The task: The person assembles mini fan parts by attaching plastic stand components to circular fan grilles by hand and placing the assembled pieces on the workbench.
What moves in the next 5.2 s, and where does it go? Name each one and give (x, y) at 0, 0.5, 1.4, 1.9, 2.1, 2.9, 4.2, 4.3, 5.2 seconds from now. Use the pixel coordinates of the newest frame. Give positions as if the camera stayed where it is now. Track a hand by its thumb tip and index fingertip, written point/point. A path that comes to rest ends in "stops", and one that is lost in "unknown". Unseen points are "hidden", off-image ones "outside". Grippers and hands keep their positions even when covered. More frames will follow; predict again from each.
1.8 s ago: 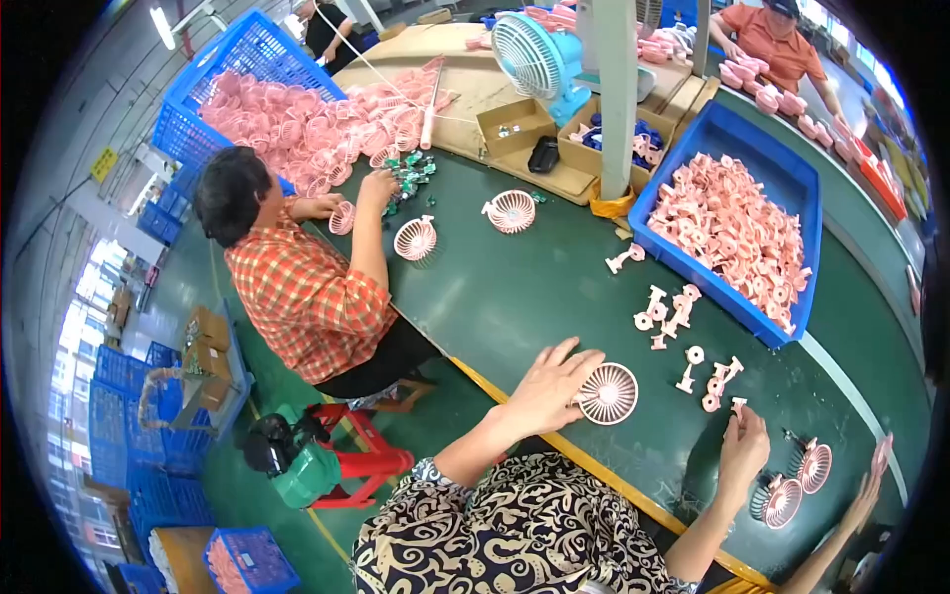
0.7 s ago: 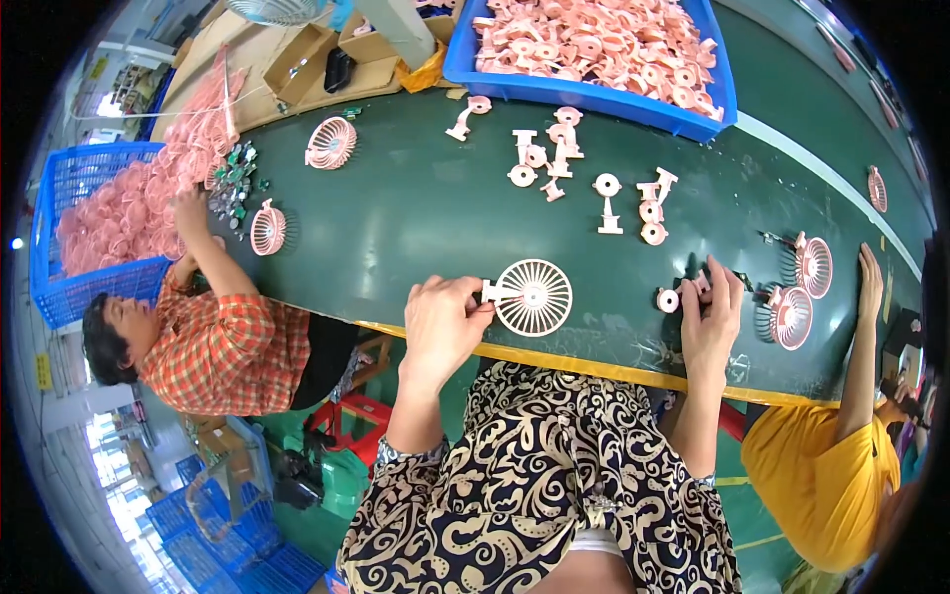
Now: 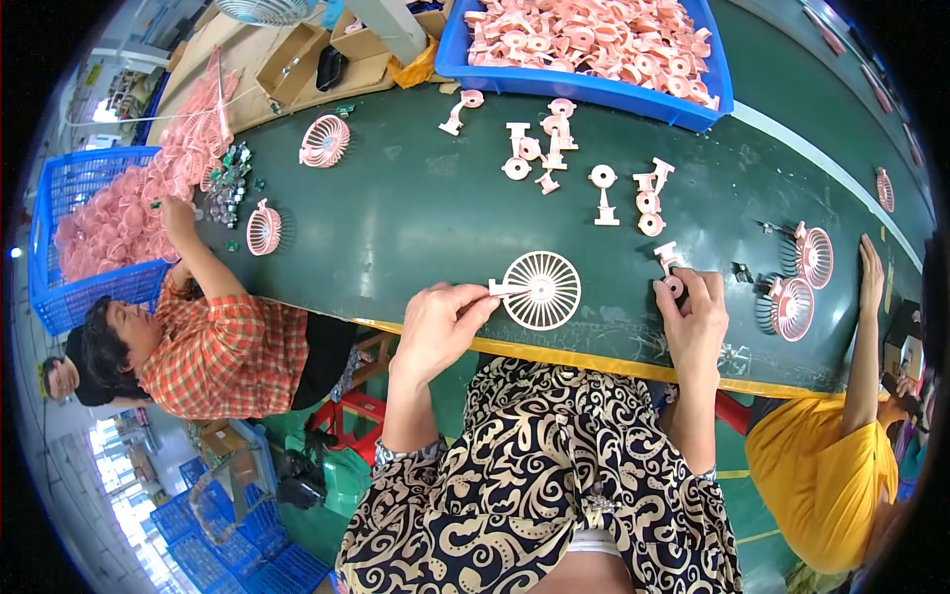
pink round fan grille: (540, 290) (566, 283) (563, 280) (572, 279) (579, 277) (766, 264) stops
pink round fan grille: (264, 230) (264, 230) (264, 230) (264, 230) (264, 230) (318, 239) (499, 257) (500, 257) (582, 270)
pink plastic stand piece: (671, 270) (650, 274) (553, 280) (572, 279) (576, 277) hidden hidden hidden hidden
pink plastic stand piece: (649, 212) (649, 212) (649, 212) (649, 212) (649, 212) (649, 212) (647, 275) (647, 276) (626, 271)
left hand: (490, 302)/(487, 293) (513, 298)/(511, 292) (529, 283)/(513, 285) (551, 270)/(524, 241) (551, 268)/(533, 249) (366, 248)/(345, 232) (458, 263)/(450, 247) (458, 264)/(451, 249) (521, 282)/(519, 276)
right hand: (662, 286)/(679, 271) (655, 289)/(669, 267) (565, 288)/(565, 275) (568, 286)/(574, 264) (581, 312)/(584, 265) (709, 256)/(720, 244) (659, 299)/(663, 275) (658, 302)/(662, 276) (629, 287)/(645, 263)

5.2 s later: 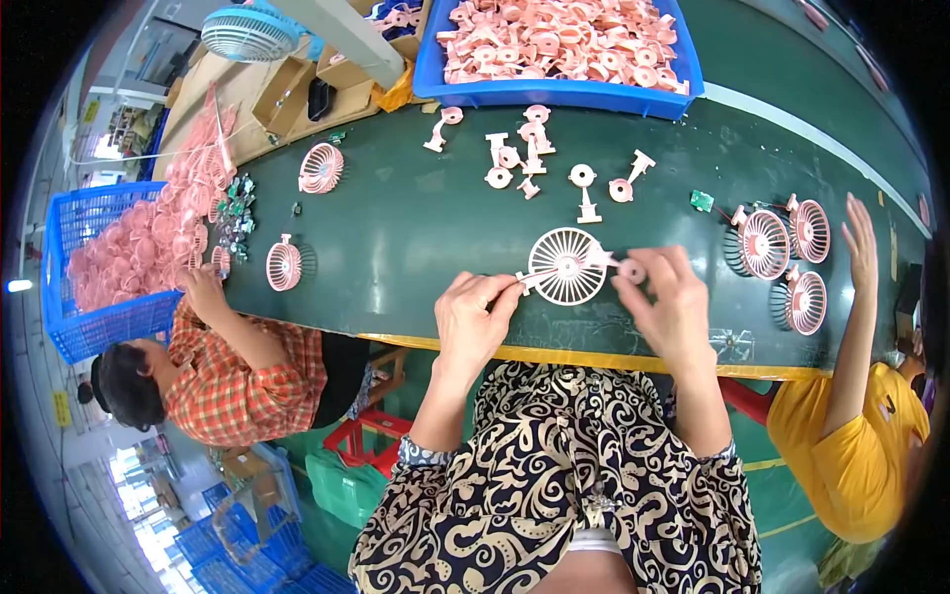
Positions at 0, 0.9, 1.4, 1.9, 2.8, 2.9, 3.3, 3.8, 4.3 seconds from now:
pink round fan grille: (567, 266) (568, 273) (574, 264) (576, 269) (786, 237) stops
pink round fan grille: (283, 264) (283, 264) (283, 264) (283, 264) (284, 259) (287, 254) (360, 244) (524, 260) (537, 251)
pink plastic stand piece: (616, 264) (553, 278) (559, 265) (563, 268) hidden hidden hidden hidden hidden
pink plastic stand piece: (631, 177) (631, 177) (631, 177) (631, 177) (631, 177) (631, 177) (631, 177) (655, 171) (666, 164)
left hand: (516, 286)/(514, 279) (519, 288)/(519, 281) (543, 266)/(514, 242) (543, 260)/(523, 239) (308, 252)/(291, 241) (290, 257)/(267, 248) (365, 270)/(365, 263) (518, 291)/(518, 258) (502, 265)/(491, 247)
right hand: (623, 280)/(635, 255) (571, 281)/(573, 266) (576, 269)/(582, 264) (568, 313)/(577, 271) (693, 258)/(703, 243) (677, 254)/(688, 238) (656, 205)/(667, 202) (641, 180)/(660, 188) (671, 179)/(669, 170)

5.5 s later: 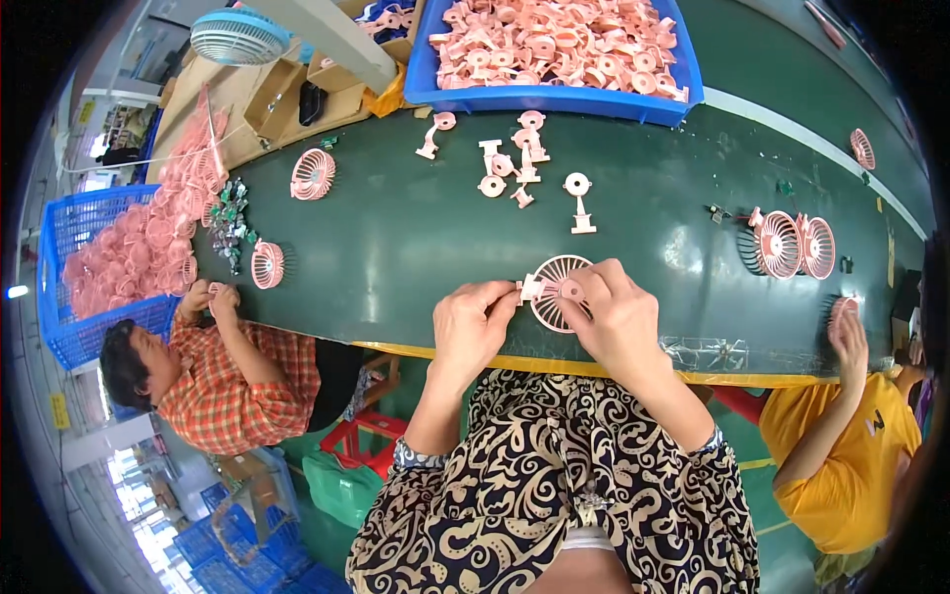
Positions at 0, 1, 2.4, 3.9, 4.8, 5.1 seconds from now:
pink round fan grille: (566, 293) (561, 291) (561, 290) (810, 257) (797, 255) (797, 255)
pink round fan grille: (267, 264) (267, 264) (267, 264) (267, 264) (330, 229) (434, 262)
left hand: (511, 295)/(511, 286) (524, 288)/(509, 280) (522, 284)/(490, 249) (503, 269)/(499, 251) (353, 250)/(341, 234) (469, 298)/(459, 272)
right hand: (566, 295)/(577, 276) (569, 302)/(570, 290) (551, 301)/(556, 286) (747, 250)/(775, 241) (598, 212)/(612, 191) (594, 199)/(576, 183)

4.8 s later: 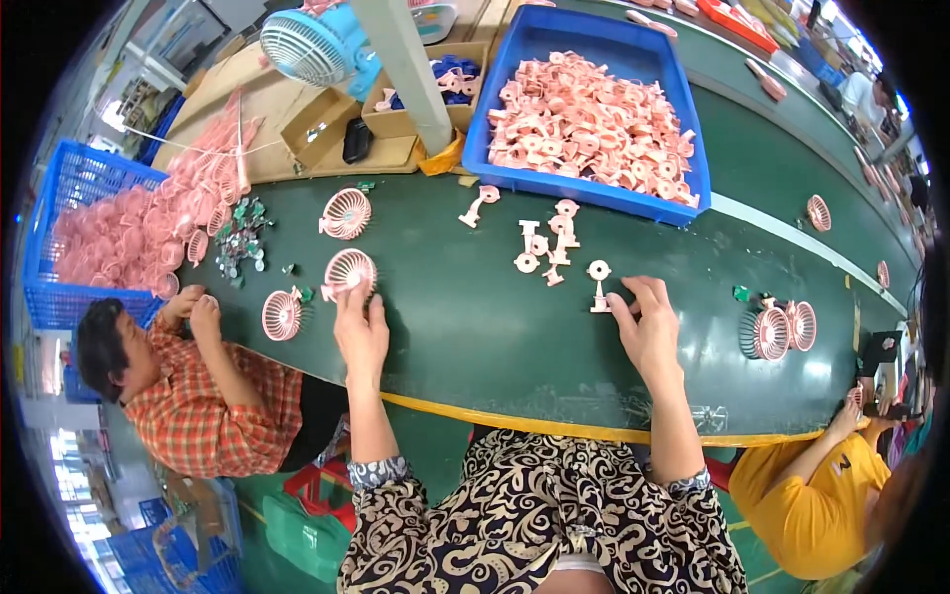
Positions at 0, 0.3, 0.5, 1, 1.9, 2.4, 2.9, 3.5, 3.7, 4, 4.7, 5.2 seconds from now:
pink round fan grille: (350, 275) (460, 329) (527, 356) (539, 359) (576, 370) (573, 369) (574, 366) (746, 331) stops
pink round fan grille: (282, 315) (282, 315) (282, 315) (282, 315) (282, 315) (282, 315) (282, 315) (300, 325) (339, 332) (454, 352) (463, 362) (462, 366)
pink round fan grille: hidden hidden hidden hidden (295, 312) (295, 312) (295, 312) (261, 298) (291, 317) (389, 324) (410, 323) (408, 326)
pink plastic stand piece: (600, 287) (596, 297) (590, 304) (626, 328) (557, 369) (553, 370) hidden hidden hidden hidden hidden hidden
pink plastic stand piece: (564, 217) (564, 217) (564, 217) (564, 217) (564, 217) (564, 217) (564, 217) (564, 217) (564, 217) (564, 217) (609, 297) (617, 275)
left hand: (374, 301)/(364, 283) (488, 364)/(482, 340) (544, 404)/(544, 366) (503, 370)/(500, 335) (520, 372)/(522, 362) (524, 368)/(521, 360) (543, 360)/(524, 333) (282, 305)/(268, 297) (326, 314)/(315, 304) (441, 343)/(411, 317) (439, 353)/(416, 327) (437, 355)/(420, 331)
right hand: (611, 299)/(624, 281) (609, 287)/(596, 272) (605, 304)/(604, 290) (629, 335)/(640, 320) (568, 378)/(575, 362) (564, 372)/(570, 365) (561, 386)/(566, 362) (730, 340)/(739, 327) (676, 323)/(679, 310) (607, 258)/(598, 240) (607, 295)/(607, 279) (609, 288)/(619, 283)

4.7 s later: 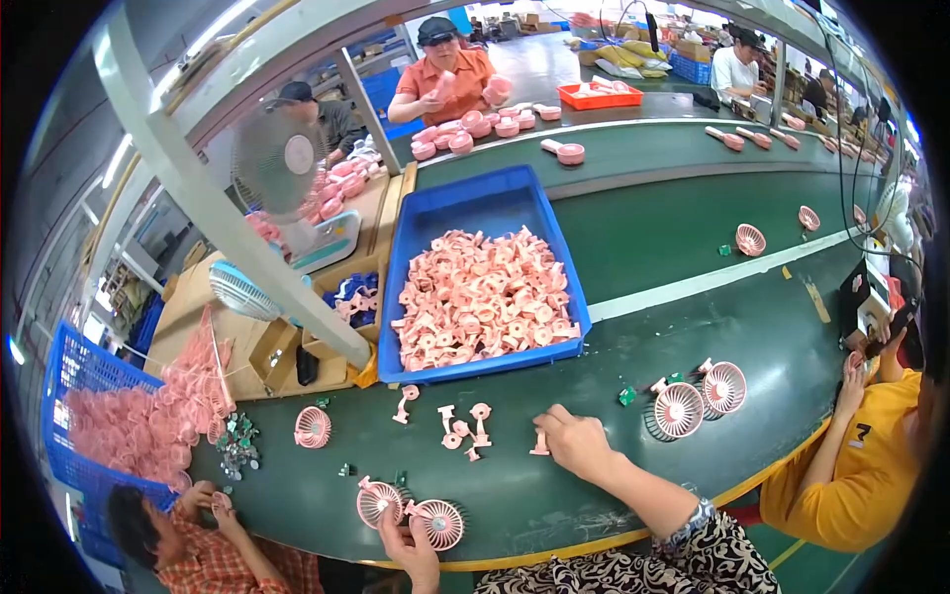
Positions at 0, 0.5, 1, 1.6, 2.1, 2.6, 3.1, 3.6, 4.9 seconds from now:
pink round fan grille: (436, 524) (437, 527) (440, 526) (439, 527) (439, 525) (439, 526) (438, 525) (440, 526) (471, 503)
pink plastic stand piece: (540, 438) (540, 418) (540, 419) (540, 418) (541, 420) (539, 422) (540, 421) (540, 421) (575, 402)
left hand: (416, 521)/(392, 504) (414, 523)/(395, 507) (417, 523)/(394, 506) (415, 522)/(397, 506) (416, 521)/(396, 505) (418, 521)/(395, 505) (415, 521)/(395, 504) (416, 520)/(396, 504) (497, 534)/(490, 521)
right hand: (541, 436)/(536, 422) (540, 430)/(549, 421) (543, 432)/(551, 420) (541, 434)/(549, 417) (543, 433)/(551, 419) (542, 433)/(550, 419) (543, 434)/(550, 419) (543, 435)/(550, 419) (581, 410)/(585, 393)

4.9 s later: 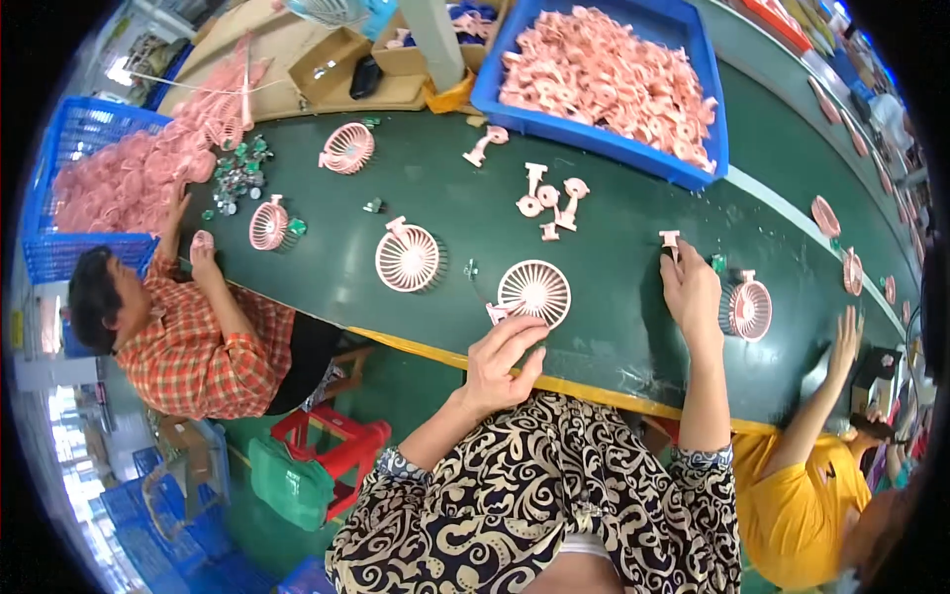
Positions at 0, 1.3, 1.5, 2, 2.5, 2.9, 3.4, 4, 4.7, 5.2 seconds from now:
pink round fan grille: (533, 294) (579, 317) (579, 319) (574, 319) (638, 324) (753, 323) (753, 323) (753, 323) (753, 323) hidden
pink round fan grille: (407, 257) (407, 257) (407, 257) (407, 257) (407, 257) (450, 270) (510, 279) (554, 305) (564, 311) (567, 311)
pink plastic stand piece: (671, 245) (566, 318) (556, 318) (556, 316) (619, 315) hidden hidden hidden hidden hidden
pink plastic stand piece: (572, 202) (572, 202) (572, 202) (572, 202) (572, 202) (572, 202) (611, 257) (635, 293) (547, 305) (554, 313)
left hand: (537, 342)/(541, 325) (523, 317)/(524, 308) (524, 315)/(527, 310) (545, 311)/(525, 294) (500, 289)/(494, 263) (440, 286)/(436, 270) (468, 293)/(464, 267) (504, 304)/(503, 299) (516, 305)/(512, 306) (543, 297)/(521, 266)
right hand: (670, 256)/(679, 243) (592, 325)/(603, 308) (572, 331)/(580, 316) (567, 325)/(574, 318) (622, 355)/(642, 324) (635, 259)/(635, 233) (613, 267)/(611, 251) (638, 309)/(651, 287) (561, 313)/(567, 306) (553, 327)/(567, 311)

